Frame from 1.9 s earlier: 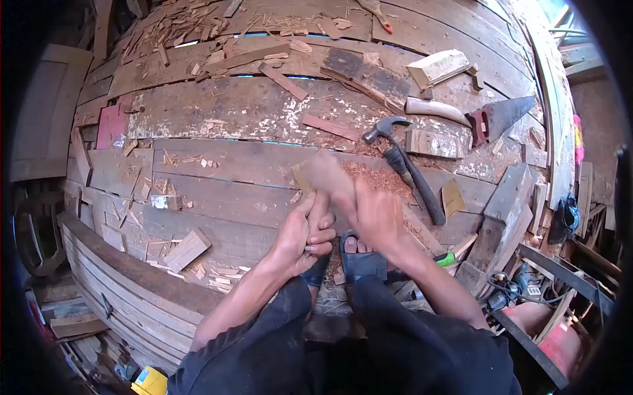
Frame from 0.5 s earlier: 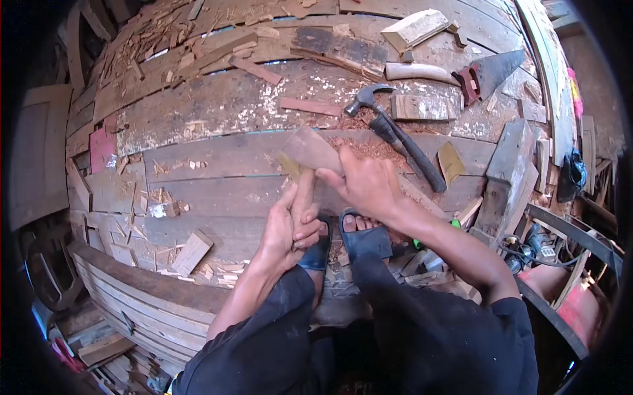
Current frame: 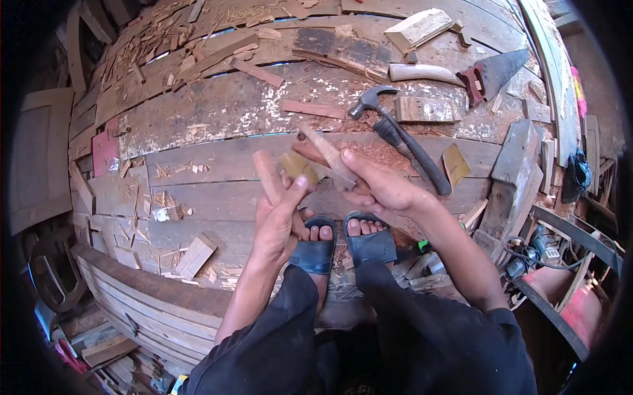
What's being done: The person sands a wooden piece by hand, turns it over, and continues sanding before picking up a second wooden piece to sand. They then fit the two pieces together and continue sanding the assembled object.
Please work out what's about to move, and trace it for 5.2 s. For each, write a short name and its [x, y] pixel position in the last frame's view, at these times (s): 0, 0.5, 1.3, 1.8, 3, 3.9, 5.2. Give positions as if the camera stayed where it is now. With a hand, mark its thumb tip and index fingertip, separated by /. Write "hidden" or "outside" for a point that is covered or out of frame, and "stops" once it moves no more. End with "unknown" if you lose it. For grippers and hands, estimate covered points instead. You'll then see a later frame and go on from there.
tapered wooden piece: [276, 190] [269, 188] [268, 184] [273, 185] [259, 178] [266, 181] [298, 197]
sandpaper-wrapped sanding block: [326, 159] [310, 182] [305, 187] [315, 180] [314, 174] [308, 184] [325, 160]
left hand: [300, 173]/[299, 171] [308, 186]/[298, 167] [307, 186]/[303, 170] [308, 194]/[303, 164] [300, 190]/[290, 178] [307, 185]/[289, 182] [288, 184]/[308, 191]
right hand: [345, 152]/[337, 194] [329, 175]/[303, 179] [323, 196]/[316, 228] [348, 167]/[312, 202] [325, 174]/[312, 177] [323, 198]/[305, 187] [327, 189]/[317, 151]

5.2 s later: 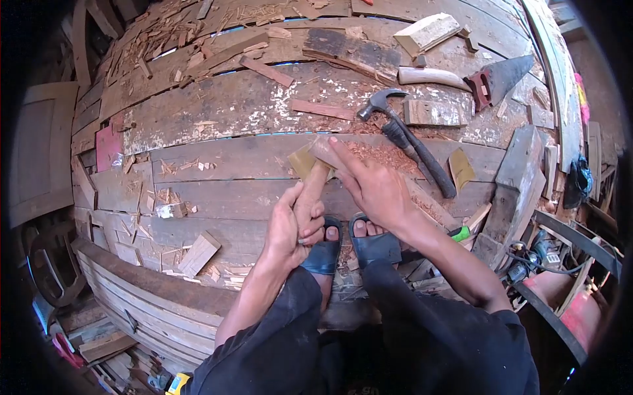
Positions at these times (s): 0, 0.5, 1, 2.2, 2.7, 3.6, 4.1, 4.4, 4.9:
sandpaper-wrapped sanding block: [336, 160] [325, 183] [312, 194] [336, 161] [344, 157] [331, 184] [334, 151] [319, 184] [303, 209]
left hand: [298, 184]/[319, 191] [295, 183]/[317, 192] [296, 184]/[319, 191] [300, 190]/[318, 200] [301, 184]/[323, 196] [294, 189]/[318, 201] [295, 182]/[321, 197] [261, 182]/[322, 206] [220, 207]/[314, 190]
right hand: [337, 189]/[329, 151] [336, 194]/[325, 153] [326, 198]/[308, 164] [340, 200]/[325, 166] [359, 183]/[350, 138] [347, 203]/[338, 160] [338, 197]/[328, 153] [326, 241]/[310, 197] [330, 214]/[321, 172]

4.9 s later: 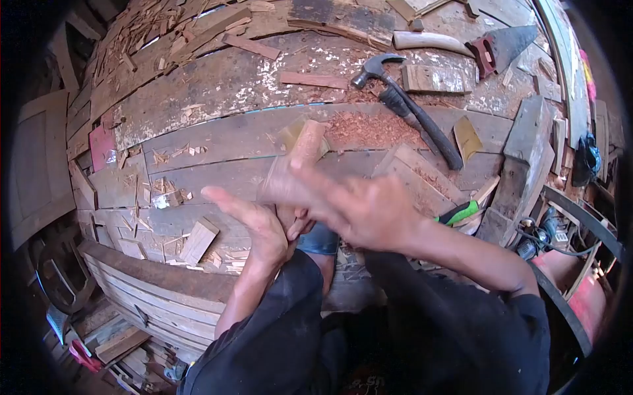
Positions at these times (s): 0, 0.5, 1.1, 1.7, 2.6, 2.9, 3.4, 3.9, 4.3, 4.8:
tapered wooden piece: [299, 168] [294, 174] [293, 165] [294, 182] [297, 167] [289, 180] [264, 166] [258, 195] [267, 177] [295, 188]
sandpaper-wrapped sanding block: [291, 188] [292, 175] [278, 187] [313, 123] [276, 194] [308, 125] [240, 197] [260, 146] [262, 182] [304, 131]
left hand: [197, 193]/[303, 166] [197, 185]/[312, 165] [194, 200]/[307, 150] [210, 208]/[310, 167] [201, 201]/[305, 157] [194, 206]/[305, 166] [166, 224]/[280, 147] [169, 204]/[284, 143] [163, 220]/[291, 135] [195, 201]/[316, 149]
right hand: [322, 191]/[308, 145] [316, 204]/[297, 157] [304, 208]/[280, 158] [319, 167]/[312, 118] [323, 189]/[303, 148] [316, 200]/[295, 157] [274, 197]/[254, 150] [285, 180]/[266, 135] [297, 196]/[273, 155] [319, 170]/[299, 122]

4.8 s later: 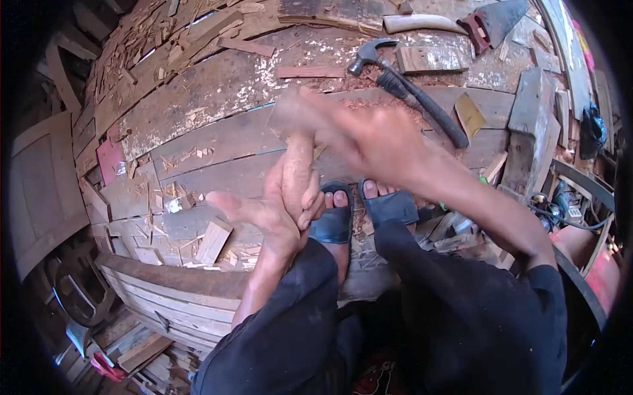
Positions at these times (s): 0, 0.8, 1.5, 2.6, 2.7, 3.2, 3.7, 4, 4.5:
tapered wooden piece: [298, 174] [301, 171] [296, 154] [271, 149] [272, 147] [272, 151] [247, 155] [228, 155] [245, 179]
sandpaper-wrapped sanding block: [302, 118] [308, 110] [285, 180] [380, 97] [378, 101] [386, 96] stops
left hand: [202, 195]/[315, 134] [205, 193]/[314, 140] [213, 199]/[305, 175] [241, 138]/[292, 122] [242, 136]/[290, 120] [243, 149]/[276, 117] [212, 160]/[254, 117] [193, 126]/[235, 145] [206, 140]/[254, 134]
right hand: [320, 154]/[295, 109] [324, 134]/[310, 90] [325, 179]/[295, 135] [380, 107]/[385, 83] [379, 113]/[383, 88] [386, 106]/[386, 86] [384, 108]/[385, 88] stops

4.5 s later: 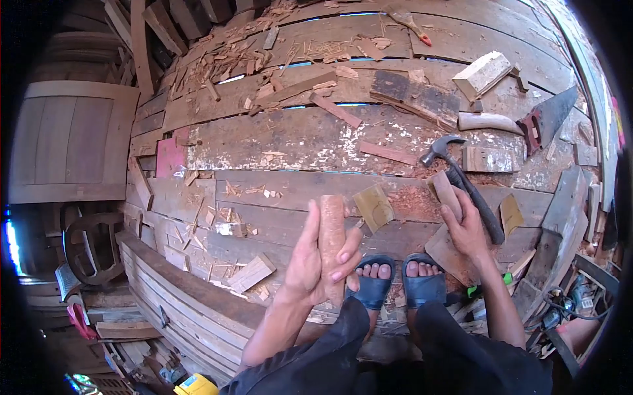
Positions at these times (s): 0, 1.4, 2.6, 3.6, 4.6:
tapered wooden piece: [332, 247] [334, 241] [338, 222] [340, 209] [366, 242]
sandpaper-wrapped sanding block: [446, 197] [448, 191] [448, 191] [454, 189] [455, 185]
left hand: [305, 202]/[351, 214] [316, 195]/[348, 217] [319, 204]/[346, 203] [320, 202]/[335, 201] [324, 229]/[341, 229]
right hand: [444, 208]/[450, 187] [449, 204]/[454, 186] [447, 204]/[452, 186] [452, 199]/[458, 179] [458, 192]/[454, 179]

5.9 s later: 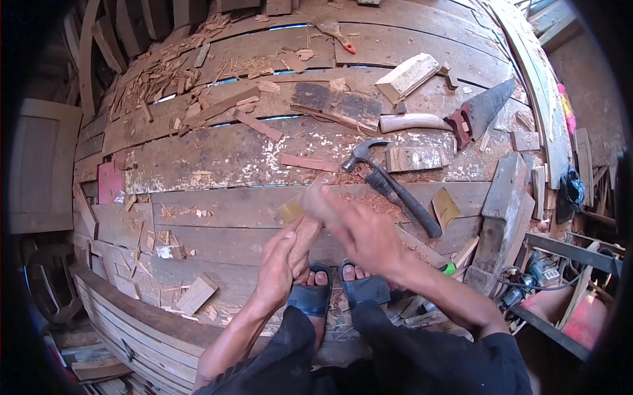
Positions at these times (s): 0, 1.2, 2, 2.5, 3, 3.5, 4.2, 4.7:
tapered wooden piece: [303, 242] [301, 241] [313, 269] [308, 240] [310, 257] [312, 253] [305, 260] [311, 256]
sandpaper-wrapped sanding block: [323, 205] [312, 206] [334, 227] [323, 200] [322, 226] [321, 208] [311, 228] [309, 249]
left hand: [290, 231]/[312, 230] [292, 226]/[308, 220] [301, 264]/[318, 252] [302, 235]/[321, 240] [308, 239]/[320, 249] [310, 237]/[327, 247] [298, 241]/[316, 254] [302, 250]/[323, 257]
right hand: [331, 236]/[323, 197] [317, 219]/[310, 183] [347, 241]/[338, 208] [331, 214]/[334, 181] [330, 239]/[327, 208] [326, 237]/[328, 203] [321, 247]/[316, 215] [325, 268]/[316, 238]

